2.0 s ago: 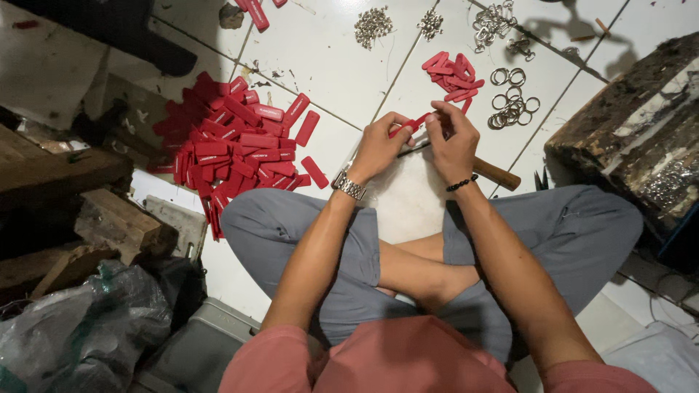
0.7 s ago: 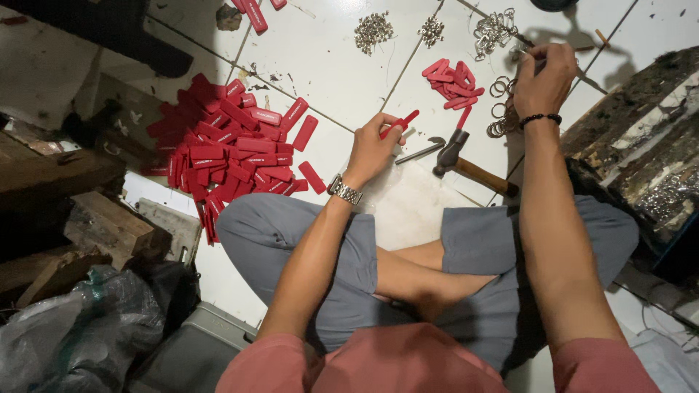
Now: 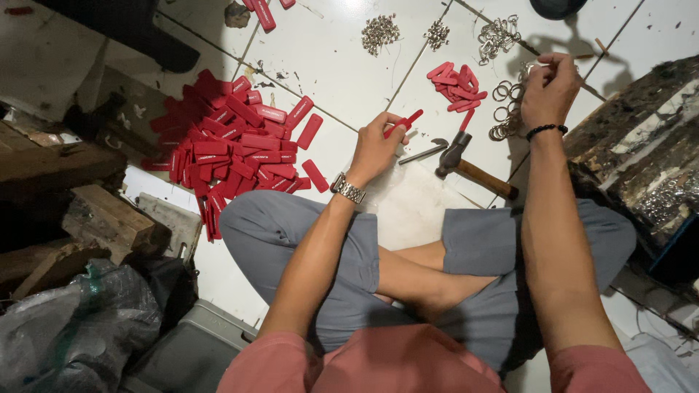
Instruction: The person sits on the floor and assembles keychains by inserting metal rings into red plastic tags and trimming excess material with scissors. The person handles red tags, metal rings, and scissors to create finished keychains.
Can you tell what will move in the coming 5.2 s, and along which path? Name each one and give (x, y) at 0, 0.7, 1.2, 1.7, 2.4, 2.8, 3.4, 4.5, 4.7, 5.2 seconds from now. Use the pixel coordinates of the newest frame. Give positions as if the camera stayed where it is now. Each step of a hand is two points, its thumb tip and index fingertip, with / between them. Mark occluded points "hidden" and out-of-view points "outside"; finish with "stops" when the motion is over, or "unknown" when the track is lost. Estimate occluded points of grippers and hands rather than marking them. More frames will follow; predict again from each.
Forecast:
narrow red strap: (415, 116) (414, 113) (415, 112) (414, 110) (421, 119) (429, 126) (427, 126) (426, 129) (426, 128) (424, 118)
metal swivel clasp: hidden hidden hidden hidden (453, 126) (443, 126) (434, 131) (431, 132) (426, 133) (412, 135)
left hand: (401, 127)/(405, 129) (400, 125)/(404, 126) (402, 123)/(404, 124) (401, 121)/(403, 121) (408, 130)/(410, 128) (414, 136)/(417, 134) (412, 135)/(415, 134) (414, 137)/(415, 134) (414, 135)/(415, 132) (409, 128)/(415, 121)
right hand: (541, 68)/(541, 62) (537, 62)/(541, 49) (523, 27)/(521, 33) (526, 39)/(528, 35) (461, 131)/(458, 121) (447, 130)/(444, 119) (442, 132)/(435, 124) (442, 130)/(432, 123) (432, 136)/(423, 131) (470, 115)/(467, 112)

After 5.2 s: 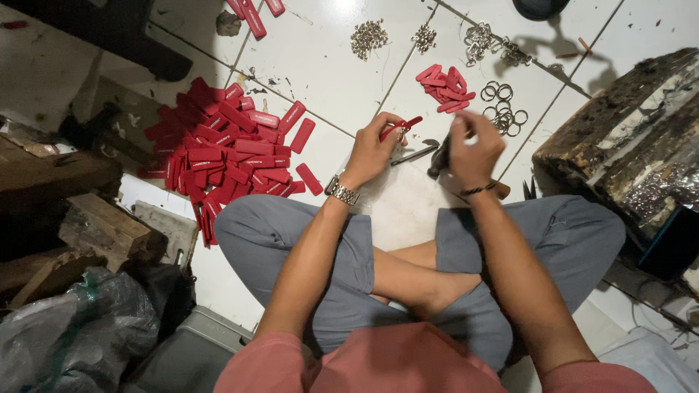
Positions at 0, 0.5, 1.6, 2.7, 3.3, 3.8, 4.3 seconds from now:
metal key ring: hidden (493, 90) (408, 124) (410, 125) (408, 125) (406, 123) (402, 124)
right hand: (458, 117)/(456, 114) (492, 94)/(500, 85) (411, 133)/(420, 115) (415, 131)/(418, 108) (406, 134)/(411, 115) (404, 135)/(411, 109) (418, 122)/(416, 104)

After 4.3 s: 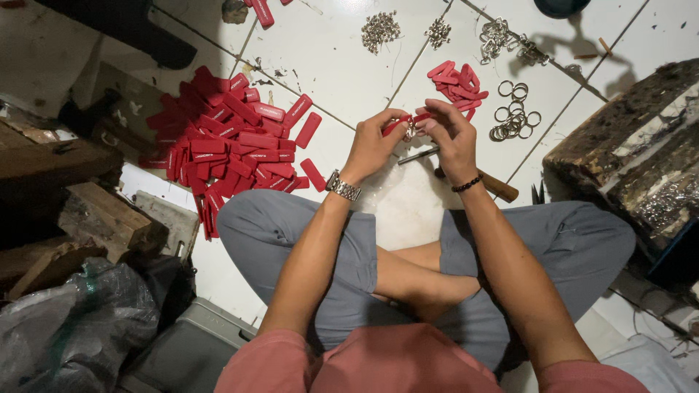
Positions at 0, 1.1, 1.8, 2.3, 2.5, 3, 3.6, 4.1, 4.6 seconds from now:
narrow red strap: (421, 117) (405, 107) (416, 114) (418, 114) (417, 113) (418, 115) (417, 115) (420, 113) (422, 113)
metal key ring: (412, 122) (397, 114) (408, 120) (409, 121) (407, 121) (410, 121) (409, 121) (411, 117) (415, 116)
right hand: (428, 122)/(427, 102) (423, 141)/(423, 141) (412, 132)/(408, 128) (417, 129)/(413, 123) (413, 129)/(411, 124) (411, 126)/(413, 125) (407, 129)/(410, 129) (413, 128)/(416, 129) (417, 125)/(420, 129)

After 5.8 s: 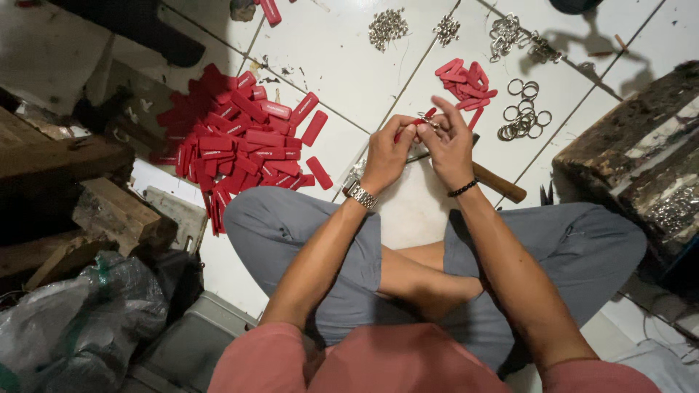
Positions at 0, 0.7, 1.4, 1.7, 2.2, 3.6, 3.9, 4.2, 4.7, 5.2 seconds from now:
narrow red strap: (429, 114) (426, 125) (418, 130) (417, 131) (416, 131) (416, 129) (418, 124) (416, 119) (414, 125) (415, 131)
metal swivel clasp: (431, 126) hidden hidden hidden hidden (415, 144) (418, 139) hidden hidden hidden
metal key ring: (423, 116) hidden hidden hidden hidden (436, 140) (436, 140) hidden hidden hidden
right hand: (422, 125)/(437, 98) (417, 126)/(424, 119) (420, 126)/(420, 122) (422, 128)/(419, 126) (419, 130)/(422, 126) (433, 118)/(429, 112) (429, 120)/(426, 114) (428, 119)/(425, 115) (419, 127)/(421, 121) (417, 126)/(417, 121)

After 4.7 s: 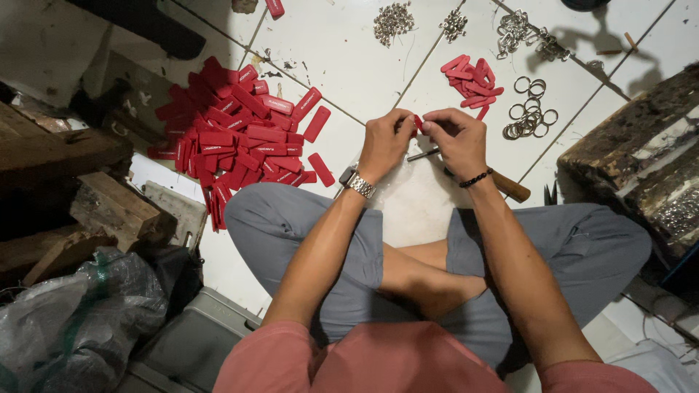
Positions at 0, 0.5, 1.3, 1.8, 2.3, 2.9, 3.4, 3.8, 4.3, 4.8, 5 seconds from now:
narrow red strap: (418, 122) (419, 128) (416, 138) (423, 132) (418, 124) (419, 121) hidden hidden hidden (421, 119) (415, 118)

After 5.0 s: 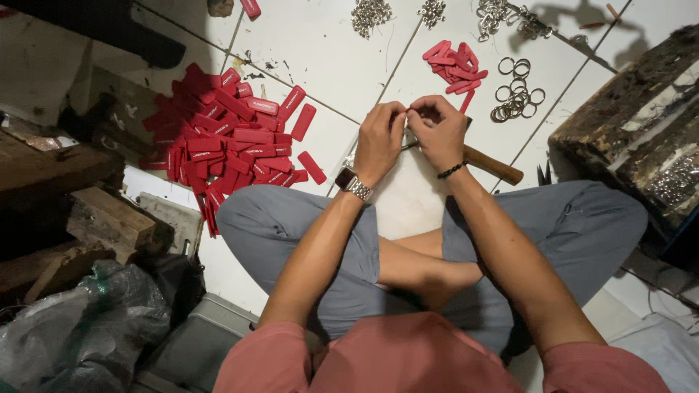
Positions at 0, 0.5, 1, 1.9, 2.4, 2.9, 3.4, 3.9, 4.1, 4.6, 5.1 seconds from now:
narrow red strap: (399, 107) (387, 105) hidden hidden hidden (405, 107) (412, 117) (412, 119) (411, 124) (412, 126) (408, 120)
black-handled scissors: (544, 176) (544, 176) (535, 168) (519, 155) (529, 146) (465, 181) (426, 181) (427, 175) stops
left hand: (405, 114)/(405, 111) (386, 110)/(394, 106) (386, 99)/(387, 103) (383, 104)/(388, 103) (384, 105)/(388, 103) (400, 111)/(406, 107) (406, 126)/(411, 122) (405, 128)/(415, 117) (405, 131)/(418, 120) (408, 135)/(416, 119) (408, 128)/(411, 128)
right hand: (410, 113)/(414, 106) (461, 97)/(453, 91) (543, 172)/(540, 188) (531, 141)/(536, 137) (535, 131)/(541, 130) (467, 138)/(478, 130) (413, 148)/(418, 148) (414, 146)/(417, 148) (418, 148)/(419, 148) (417, 154)/(420, 153) (414, 152)/(419, 150)

